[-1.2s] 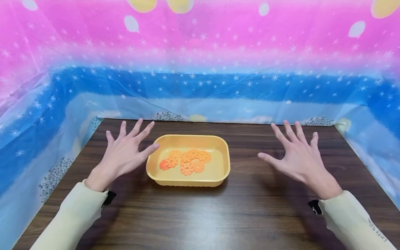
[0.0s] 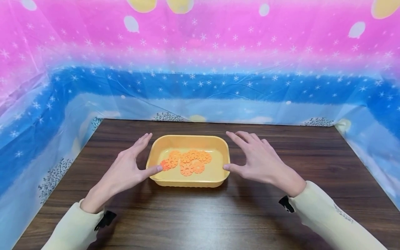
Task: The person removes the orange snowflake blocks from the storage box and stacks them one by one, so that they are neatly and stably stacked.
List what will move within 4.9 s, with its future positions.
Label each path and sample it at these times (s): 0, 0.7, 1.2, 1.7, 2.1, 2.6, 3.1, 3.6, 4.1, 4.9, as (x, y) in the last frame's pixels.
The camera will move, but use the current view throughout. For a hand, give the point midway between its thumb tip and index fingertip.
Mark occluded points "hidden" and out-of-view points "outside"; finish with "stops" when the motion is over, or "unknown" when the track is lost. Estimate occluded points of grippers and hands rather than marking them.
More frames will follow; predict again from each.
left hand: (156, 149) (157, 154) (157, 157) stops
right hand: (220, 148) (200, 154) (190, 159) (187, 163) (186, 165) (184, 168) (184, 168) (185, 167) (184, 168) (184, 164)

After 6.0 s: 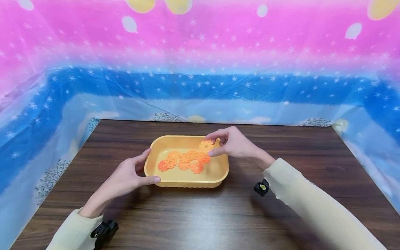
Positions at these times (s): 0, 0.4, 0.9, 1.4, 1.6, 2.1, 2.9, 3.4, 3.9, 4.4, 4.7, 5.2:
orange snowflake block: (206, 147) (223, 143) (240, 145) (254, 149) (258, 151) (260, 155) (257, 157) stops
right hand: (203, 146) (218, 144) (235, 145) (248, 148) (252, 150) (254, 154) (251, 156) (250, 157) (250, 157) (250, 154) (247, 150) (229, 148)

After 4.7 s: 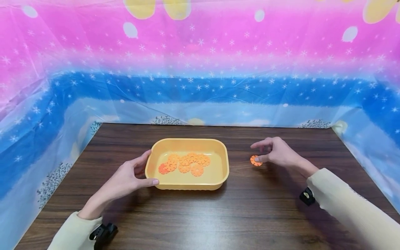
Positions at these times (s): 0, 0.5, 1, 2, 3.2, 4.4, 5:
right hand: (247, 152) (229, 150) (210, 150) (191, 164) (193, 168) (193, 169) (193, 163)

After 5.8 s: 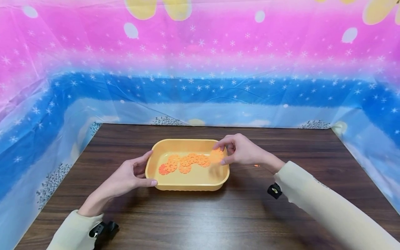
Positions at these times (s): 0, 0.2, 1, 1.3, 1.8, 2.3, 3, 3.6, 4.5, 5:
orange snowflake block: (216, 156) (223, 154) (250, 155) (257, 158) stops
right hand: (212, 155) (219, 154) (244, 155) (251, 157) (251, 158) (251, 160) (251, 160) (251, 159) (251, 160) (251, 153)

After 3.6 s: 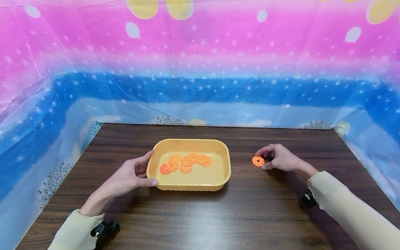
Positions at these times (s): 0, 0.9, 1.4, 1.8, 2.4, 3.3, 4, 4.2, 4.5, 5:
right hand: (252, 160) (252, 160) (252, 153) (242, 147) (202, 149) (182, 161) (180, 164) stops

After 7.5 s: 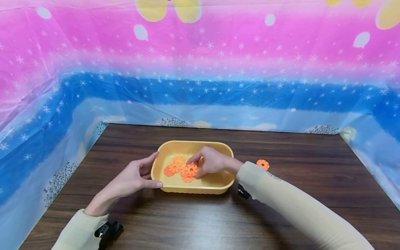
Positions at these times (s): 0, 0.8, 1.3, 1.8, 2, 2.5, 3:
orange snowflake block: (191, 169) (197, 158) (217, 150) (244, 151) (253, 154) (264, 159) (263, 163)
right hand: (188, 169) (194, 157) (213, 150) (238, 151) (247, 153) (258, 158) (257, 161)

